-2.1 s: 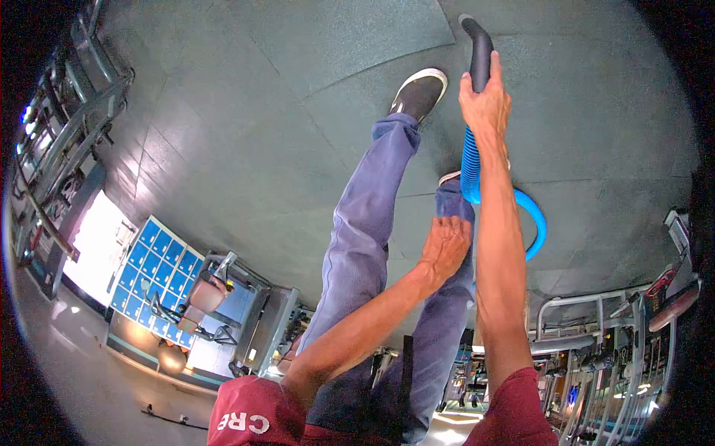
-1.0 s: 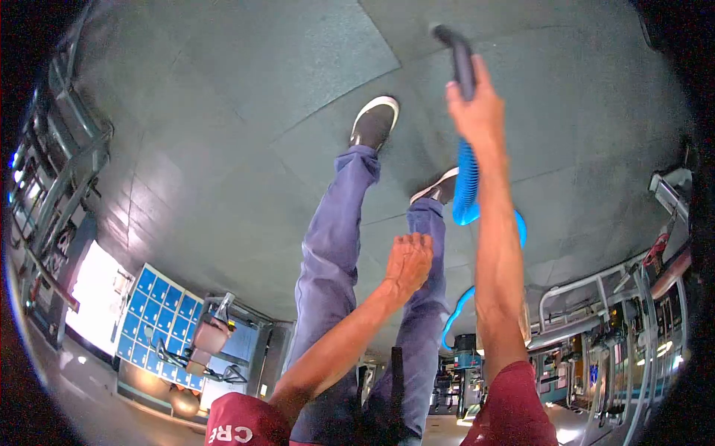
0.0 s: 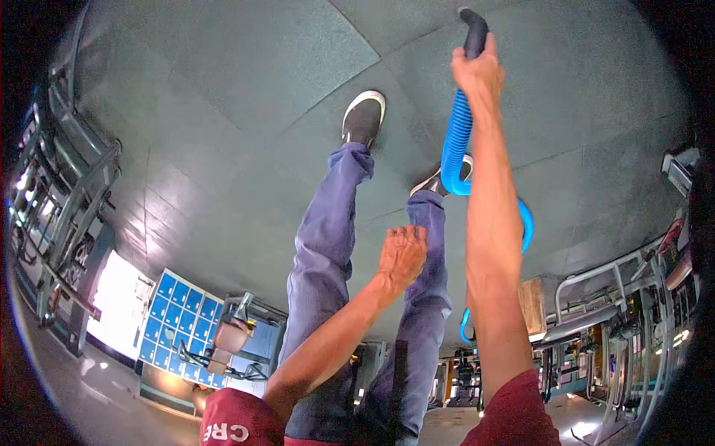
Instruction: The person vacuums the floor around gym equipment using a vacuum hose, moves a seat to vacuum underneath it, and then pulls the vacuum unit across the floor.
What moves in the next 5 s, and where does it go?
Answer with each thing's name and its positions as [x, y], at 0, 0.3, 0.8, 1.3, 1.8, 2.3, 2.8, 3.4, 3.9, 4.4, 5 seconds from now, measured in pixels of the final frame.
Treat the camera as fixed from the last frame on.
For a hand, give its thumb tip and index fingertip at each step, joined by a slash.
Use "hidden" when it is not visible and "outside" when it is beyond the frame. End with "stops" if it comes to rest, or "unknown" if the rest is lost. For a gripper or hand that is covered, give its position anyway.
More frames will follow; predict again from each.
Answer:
blue vacuum hose with black nozzle: [454, 151] [417, 195] [490, 210] [504, 223] [494, 255] [500, 213] [474, 245] [422, 268] [416, 278] [437, 272] [450, 258]
left hand: [417, 253]/[414, 234] [413, 249]/[413, 237] [414, 251]/[411, 236] [412, 250]/[414, 234] [412, 250]/[413, 236] [412, 249]/[413, 236] [403, 261]/[408, 248] [372, 273]/[375, 259] [370, 274]/[373, 261] [379, 291]/[380, 281] [378, 289]/[378, 276]
right hand: [457, 48]/[491, 36] [395, 104]/[423, 75] [546, 145]/[555, 146] [572, 179]/[573, 182] [553, 216]/[565, 217] [571, 201]/[571, 207] [527, 204]/[540, 203] [455, 225]/[477, 223] [442, 233]/[463, 228] [408, 187]/[437, 167] [407, 159]/[425, 135]

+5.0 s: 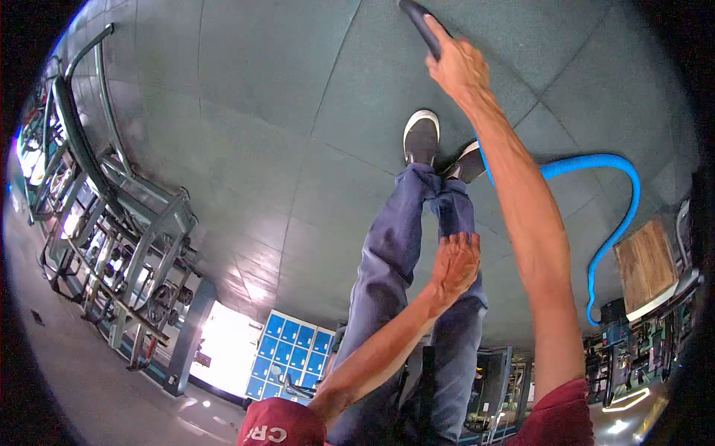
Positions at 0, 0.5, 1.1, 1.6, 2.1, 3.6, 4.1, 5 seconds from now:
blue vacuum hose with black nozzle: [553, 169] [519, 201] [552, 240] [569, 249] [583, 261] [557, 225] [573, 273] [587, 201]
left hand: [474, 256]/[471, 237] [477, 255]/[474, 236] [476, 265]/[475, 253] [474, 266]/[475, 254] [474, 266]/[474, 253] [480, 266]/[479, 252] [477, 264]/[477, 252] [485, 261]/[483, 243]
right hand: [432, 56]/[431, 17] [491, 100]/[499, 64] [550, 165]/[567, 141] [576, 193]/[593, 176] [591, 211]/[605, 197] [590, 168]/[610, 166] [565, 207]/[588, 193] [613, 125]/[625, 117]

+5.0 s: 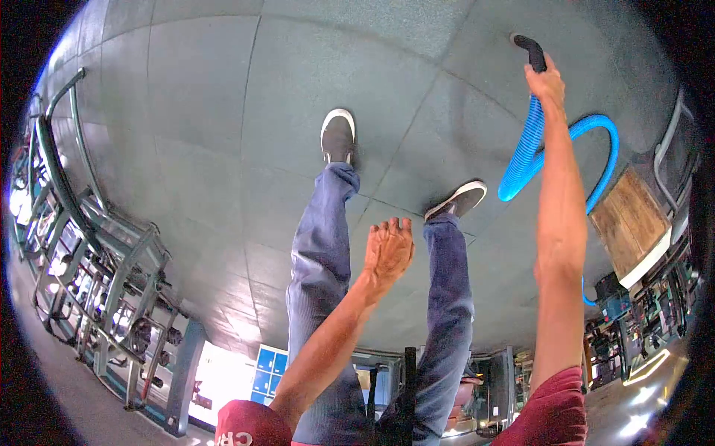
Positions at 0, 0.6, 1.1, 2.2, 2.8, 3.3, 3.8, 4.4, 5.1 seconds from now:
blue vacuum hose with black nozzle: [523, 156] [517, 221] [543, 305] [529, 290] [541, 269] [546, 261] [549, 259] [551, 254] [571, 300]
left hand: [408, 242]/[402, 223] [403, 242]/[399, 226] [403, 250]/[401, 235] [522, 285]/[524, 271] [529, 273]/[531, 261] stops
right hand: [525, 63]/[541, 53] [511, 152]/[528, 129] [536, 274]/[552, 263] [574, 254]/[584, 255] [592, 222]/[600, 222] [590, 221]/[600, 222] [583, 217]/[592, 215] [577, 209]/[587, 206] [558, 197]/[573, 185]

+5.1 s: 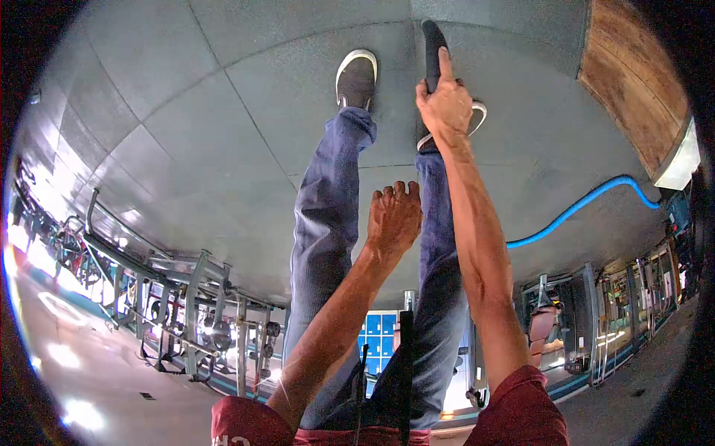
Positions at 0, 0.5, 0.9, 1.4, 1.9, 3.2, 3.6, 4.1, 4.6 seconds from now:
blue vacuum hose with black nozzle: [525, 241] [465, 186] [499, 172] [467, 172] [444, 207] [447, 275] [464, 262] [486, 253] [499, 252]
left hand: [414, 208]/[408, 193] [420, 207]/[414, 192] [448, 234]/[441, 219] [413, 250]/[407, 238] [400, 255]/[393, 244] [407, 277]/[402, 269] [424, 273]/[420, 267] [427, 270]/[424, 262] [429, 272]/[426, 265]
right hand: [422, 83]/[443, 50] [433, 81]/[458, 43] [464, 73]/[475, 37] [436, 79]/[449, 46] [426, 131]/[445, 103] [430, 228]/[431, 213] [436, 213]/[436, 197] [475, 212]/[477, 197] [504, 208]/[509, 194]

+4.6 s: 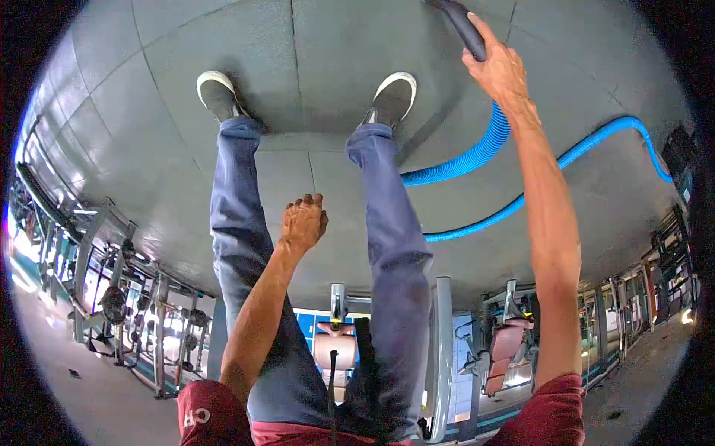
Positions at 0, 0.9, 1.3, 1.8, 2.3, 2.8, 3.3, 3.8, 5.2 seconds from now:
blue vacuum hose with black nozzle: [469, 162] [487, 167] [483, 185] [460, 215] [444, 247] [442, 272] [467, 241] [487, 224] [464, 231]
left hand: [322, 215]/[317, 199] [326, 221]/[323, 207] [336, 223]/[333, 205] [367, 237]/[367, 220] [379, 262]/[378, 250] [381, 263]/[381, 253] [381, 261]/[381, 247] [384, 261]/[385, 248] [355, 263]/[353, 251]
right hand: [468, 51]/[473, 16] [545, 74]/[563, 59] [523, 97]/[542, 78] [495, 147]/[516, 129] [469, 190]/[489, 173] [470, 234]/[490, 224] [527, 207]/[536, 204] [560, 215]/[563, 217] [523, 201]/[528, 204]

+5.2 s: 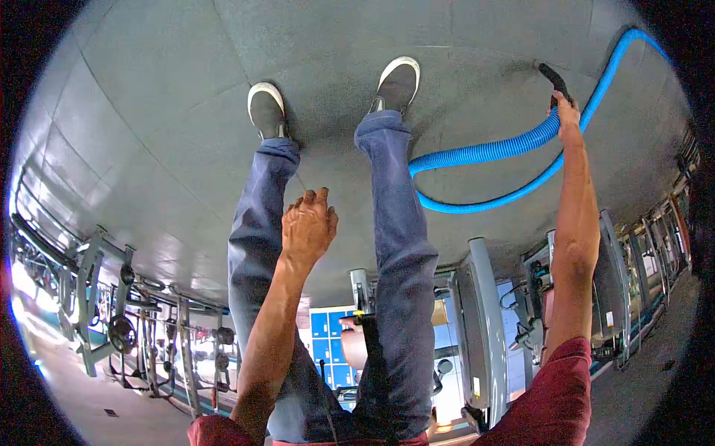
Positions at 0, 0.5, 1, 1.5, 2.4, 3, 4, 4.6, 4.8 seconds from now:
blue vacuum hose with black nozzle: [489, 152] [484, 159] [461, 165] [463, 187] [526, 145] [513, 141] [455, 162] [391, 181] [387, 183]
left hand: [329, 209]/[324, 191] [330, 213]/[323, 199] [327, 213]/[318, 194] [323, 213]/[315, 196] [369, 209]/[364, 193] [357, 210]/[351, 193] [302, 217]/[295, 201] [334, 239]/[329, 225] [332, 239]/[328, 224]
right hand: [553, 89]/[560, 95] [534, 88]/[547, 90] [490, 92]/[507, 89] [467, 98]/[496, 76] [594, 96]/[598, 102] [569, 88]/[576, 95] [481, 86]/[501, 86] [395, 101]/[425, 84] [393, 91]/[429, 73]

